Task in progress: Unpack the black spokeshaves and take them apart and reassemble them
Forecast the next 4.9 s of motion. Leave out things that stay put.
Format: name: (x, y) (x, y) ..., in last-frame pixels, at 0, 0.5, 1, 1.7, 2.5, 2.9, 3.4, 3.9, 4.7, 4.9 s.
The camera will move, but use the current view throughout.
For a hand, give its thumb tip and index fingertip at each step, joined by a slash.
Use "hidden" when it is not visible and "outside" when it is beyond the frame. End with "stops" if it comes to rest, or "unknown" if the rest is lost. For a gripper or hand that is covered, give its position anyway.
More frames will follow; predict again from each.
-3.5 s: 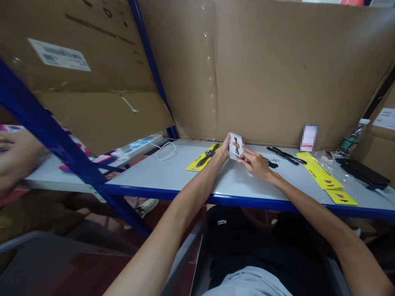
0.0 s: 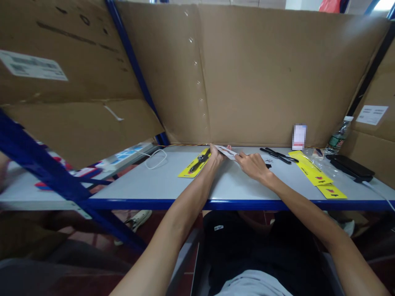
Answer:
yellow backing card with white reverse: (226, 152) (235, 161) (334, 166) (355, 177) (303, 167) (285, 163) stops
black spokeshave: hidden (217, 151) (223, 154) (236, 158) stops
clear plastic blister cover: hidden (221, 151) (228, 152) (239, 154) (241, 155) (241, 155) (252, 146) (311, 159) (313, 159) hidden
left hand: (212, 144)/(222, 143) (210, 143)/(219, 142) (224, 148)/(224, 145) (237, 161)/(240, 157) (245, 160)/(239, 157) (243, 161)/(238, 157) (246, 156)/(243, 150) (291, 154)/(305, 142) (243, 163)/(235, 158) (239, 164)/(231, 162)
right hand: (241, 160)/(237, 159) (255, 178)/(252, 175) (363, 198)/(349, 198) (381, 203)/(383, 202) unknown

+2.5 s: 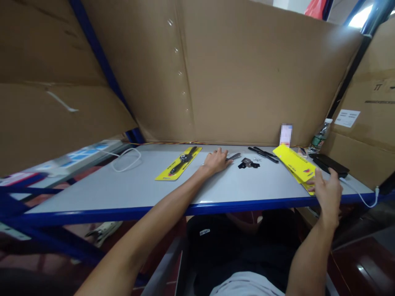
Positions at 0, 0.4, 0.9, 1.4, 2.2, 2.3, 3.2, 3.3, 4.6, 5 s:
yellow backing card with white reverse: (291, 166) (274, 162) stops
clear plastic blister cover: (230, 155) (230, 154) (241, 145) (298, 159) (300, 158) hidden hidden hidden hidden hidden
left hand: (233, 160)/(227, 156) (232, 160)/(226, 156) (234, 156)/(232, 149) (279, 153)/(292, 142) (231, 162)/(222, 157) (227, 163)/(218, 161) (222, 165)/(218, 163) (222, 165)/(218, 162) (229, 158)/(222, 160) (230, 160)/(222, 160)

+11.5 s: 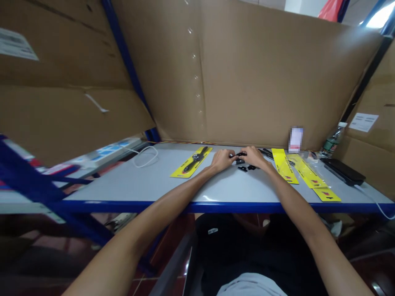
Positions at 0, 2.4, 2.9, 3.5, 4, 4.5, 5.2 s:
yellow backing card with white reverse: (191, 162) (197, 161) (201, 161) (208, 161) (211, 161) (207, 156) (215, 142)
black spokeshave: (238, 155) (305, 151) (306, 160) (303, 158) (256, 151) (248, 151) (249, 152)
black spokeshave: (196, 158) (199, 154) (205, 155) (211, 156) (213, 155) (213, 151) hidden
clear plastic blister cover: (194, 160) (199, 157) (204, 158) (210, 158) (212, 158) (211, 153) hidden
left hand: (237, 157)/(234, 158) (208, 156)/(203, 156) (210, 157)/(201, 153) (217, 157)/(206, 152) (219, 157)/(211, 154) (219, 155)/(214, 148) (210, 132)/(217, 135)
right hand: (239, 157)/(239, 156) (305, 158)/(306, 155) (306, 166)/(310, 163) (303, 163)/(309, 158) (258, 155)/(260, 152) (256, 155)/(254, 154) (226, 161)/(223, 158)

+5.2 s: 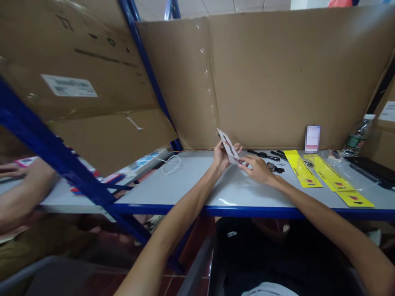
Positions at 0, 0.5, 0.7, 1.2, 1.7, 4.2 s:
yellow backing card with white reverse: (229, 148) (233, 151) (234, 152) (237, 155) (237, 156) (231, 154)
left hand: (224, 139)/(231, 141) (224, 140)/(239, 142) (221, 143)/(237, 143) (229, 142)/(243, 147) (231, 143)/(244, 149) unknown
right hand: (240, 165)/(237, 163) (239, 169)/(236, 168) (241, 168)/(238, 167) (234, 173)/(238, 175) (235, 176)/(238, 175) (243, 166)/(242, 167)

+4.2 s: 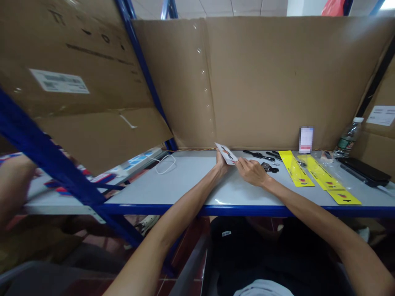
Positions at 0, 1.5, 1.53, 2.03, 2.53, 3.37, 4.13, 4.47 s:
yellow backing card with white reverse: (227, 154) (223, 165) (226, 165) (240, 165) (267, 142) (233, 170) stops
black spokeshave: hidden hidden hidden (210, 157) (206, 155) (227, 159) (247, 154) (254, 151)
clear plastic blister cover: hidden hidden hidden (212, 158) (209, 156) (230, 157) (246, 149) (241, 147)
right hand: (238, 165)/(237, 166) (237, 172)/(237, 175) (238, 172)/(238, 176) (268, 172)/(262, 177) (292, 138)/(295, 144) (233, 151)/(231, 153) (248, 145)/(249, 150) (253, 143)/(253, 146)

